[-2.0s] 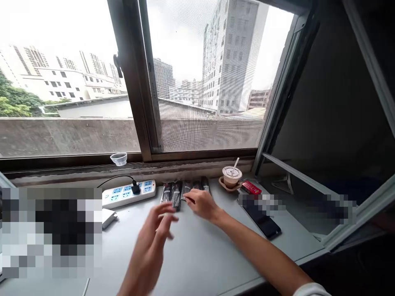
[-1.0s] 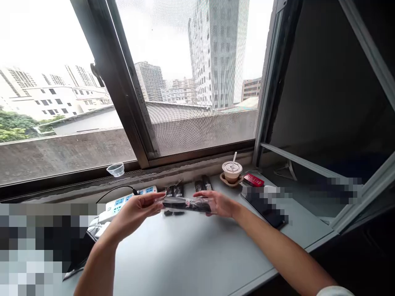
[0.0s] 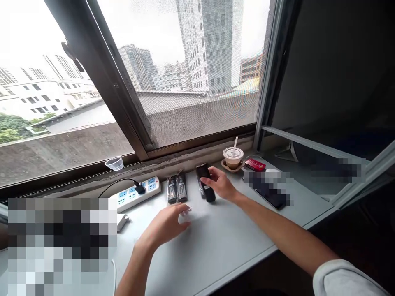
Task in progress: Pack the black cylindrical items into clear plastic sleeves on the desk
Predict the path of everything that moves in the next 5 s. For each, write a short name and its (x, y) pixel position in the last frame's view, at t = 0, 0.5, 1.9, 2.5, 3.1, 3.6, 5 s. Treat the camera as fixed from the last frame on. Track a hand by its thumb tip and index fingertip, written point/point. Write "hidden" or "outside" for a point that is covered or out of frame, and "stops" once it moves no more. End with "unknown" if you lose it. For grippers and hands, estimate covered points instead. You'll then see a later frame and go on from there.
black remote control: (207, 183) (192, 188) (194, 198) (180, 196) (183, 196) (189, 195) (182, 200)
clear plastic sleeve: (185, 215) hidden (185, 229) stops
left hand: (187, 223)/(190, 214) (195, 214)/(195, 204) (186, 205)/(190, 193) (174, 203)/(178, 190) (174, 203)/(179, 191) (179, 203)/(183, 190) (179, 206)/(183, 195)
right hand: (202, 180)/(204, 177) (196, 200)/(195, 195) (198, 198)/(198, 191) (205, 189)/(205, 186) (206, 194)/(198, 182) (202, 188)/(199, 186) (210, 192)/(201, 187)

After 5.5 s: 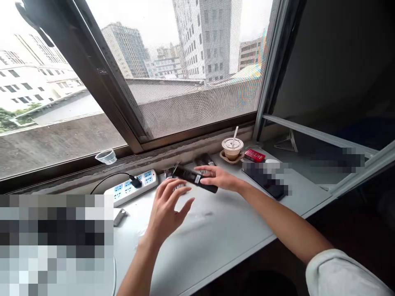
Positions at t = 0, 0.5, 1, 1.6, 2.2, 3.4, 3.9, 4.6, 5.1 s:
black remote control: (196, 179) (204, 181) (201, 176) (194, 198) (194, 229) (192, 235) (197, 221) (195, 185) (192, 170)
clear plastic sleeve: (193, 219) (181, 209) (179, 231) (193, 235) (194, 235) (193, 231) (197, 220) (194, 185) (192, 170)
left hand: (191, 200)/(192, 189) (187, 217)/(191, 199) (194, 201)/(195, 186) (190, 189)/(193, 192) (192, 191)/(190, 194) (187, 188)/(184, 183) (184, 189)/(189, 189) (191, 170)/(187, 166) (189, 165)/(188, 161)
right hand: (201, 182)/(194, 169) (203, 186)/(205, 156) (198, 179)/(209, 157) (197, 183)/(197, 173) (199, 193)/(199, 189) (195, 193)/(195, 201) (197, 188)/(196, 188) (207, 169)/(204, 169) (199, 195)/(191, 194)

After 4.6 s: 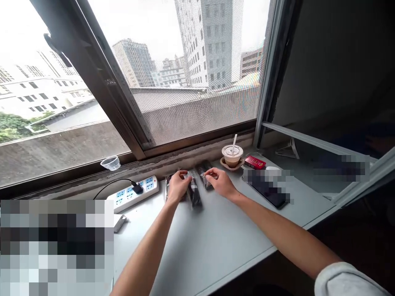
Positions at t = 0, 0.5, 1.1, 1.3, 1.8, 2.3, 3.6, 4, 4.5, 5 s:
black remote control: (194, 193) (191, 178) stops
black remote control: (178, 184) (178, 184) (172, 185) (154, 186) (174, 192) (184, 196) (191, 189) (191, 196) (185, 198) (180, 199)
clear plastic sleeve: (194, 193) (191, 178) stops
clear plastic sleeve: (178, 184) (178, 184) (173, 185) (158, 186) (172, 191) (143, 203) (185, 217) (182, 226) stops
left hand: (192, 177)/(188, 174) (190, 173)/(189, 169) (177, 194)/(172, 186) (158, 185)/(153, 178) (153, 186)/(154, 181) (179, 203)/(180, 186) (187, 225)/(189, 205) (190, 206)/(197, 194) (181, 204)/(199, 194) (180, 204)/(185, 191)
right hand: (207, 176)/(204, 177) (199, 203)/(191, 202) (197, 201)/(192, 199) (197, 188)/(196, 188) (199, 185)/(194, 187) (196, 191)/(195, 192) (199, 201)/(198, 192) (195, 205)/(194, 196) (195, 200)/(196, 196) (198, 197)/(197, 188)

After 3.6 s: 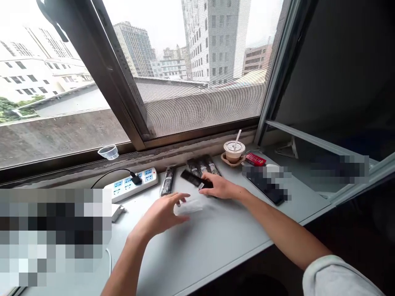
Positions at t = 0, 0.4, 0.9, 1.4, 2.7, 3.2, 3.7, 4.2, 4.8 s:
black remote control: (196, 180) (196, 187) (192, 188) (187, 188) (179, 187) (190, 192) (199, 198) (197, 188) (206, 179)
clear plastic sleeve: (186, 208) (184, 216) (184, 216) (184, 216) (184, 216) (184, 216) (184, 216) (184, 216) (184, 203)
black battery cover: hidden hidden hidden hidden (201, 179) (199, 190) hidden hidden hidden
left hand: (187, 216)/(190, 196) (191, 197)/(198, 186) (182, 196)/(201, 186) (180, 195)/(186, 183) (173, 193)/(178, 181) (186, 199)/(193, 187) (192, 204)/(200, 193) (190, 197)/(190, 186) (187, 210)/(190, 195)
right hand: (200, 193)/(199, 184) (196, 197)/(195, 188) (197, 192)/(197, 189) (199, 189)/(198, 180) (205, 182)/(199, 174) (198, 189)/(196, 185) (201, 203)/(191, 189) (200, 187)/(193, 178) (205, 180)/(207, 157)

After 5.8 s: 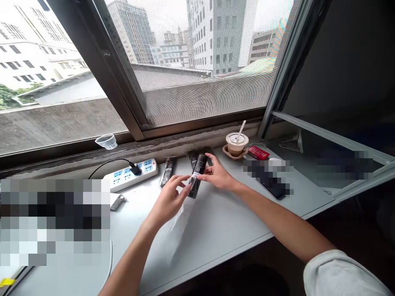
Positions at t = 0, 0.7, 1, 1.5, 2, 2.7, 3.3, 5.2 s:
black remote control: (197, 176) (190, 226) (190, 223) (193, 216) (196, 209) (188, 195) (186, 169) (186, 163)
black remote control: (168, 172) (168, 172) (168, 172) (168, 172) (168, 172) (168, 172) (168, 172) (190, 174)
clear plastic sleeve: (180, 219) (189, 226) (189, 225) (193, 216) (196, 209) (188, 195) (186, 169) (186, 163)
left hand: (191, 185)/(192, 178) (194, 182)/(193, 186) (191, 180)/(189, 183) (190, 180)/(191, 186) (187, 181)/(189, 178) (186, 177)/(183, 173) (182, 157)/(182, 154) (155, 158)/(147, 143)
right hand: (197, 178)/(205, 155) (195, 188)/(197, 190) (195, 182)/(198, 177) (195, 179)/(195, 185) (197, 181)/(192, 177) (198, 177)/(195, 174) (196, 184)/(192, 183) (199, 173)/(197, 173)

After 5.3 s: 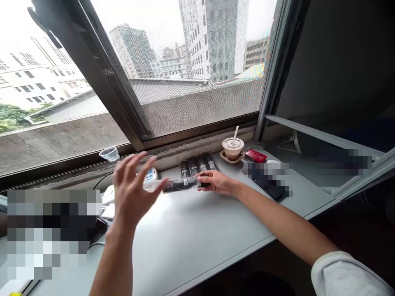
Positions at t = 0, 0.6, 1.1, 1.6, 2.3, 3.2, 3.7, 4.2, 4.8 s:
black remote control: (185, 183) (203, 172) (198, 171) (193, 178) (185, 185) (173, 185) (174, 185) (184, 189) (200, 189)
clear plastic sleeve: (165, 185) (171, 196) (188, 200) (182, 214) stops
black battery cover: hidden hidden hidden hidden (193, 184) (198, 177) (199, 177) (195, 187) hidden
left hand: (168, 178)/(161, 158) (176, 199)/(179, 190) (186, 207)/(188, 198) (191, 195)/(193, 182) (181, 192)/(186, 180) (170, 192)/(172, 181) (170, 192)/(173, 181) (183, 195)/(187, 182) (196, 202)/(198, 187)
right hand: (197, 179)/(195, 178) (207, 166)/(208, 165) (199, 183)/(200, 178) (196, 186)/(198, 181) (198, 187)/(198, 182) (203, 184)/(200, 179) (203, 180)/(198, 174) (197, 182)/(195, 181) (202, 184)/(195, 175)

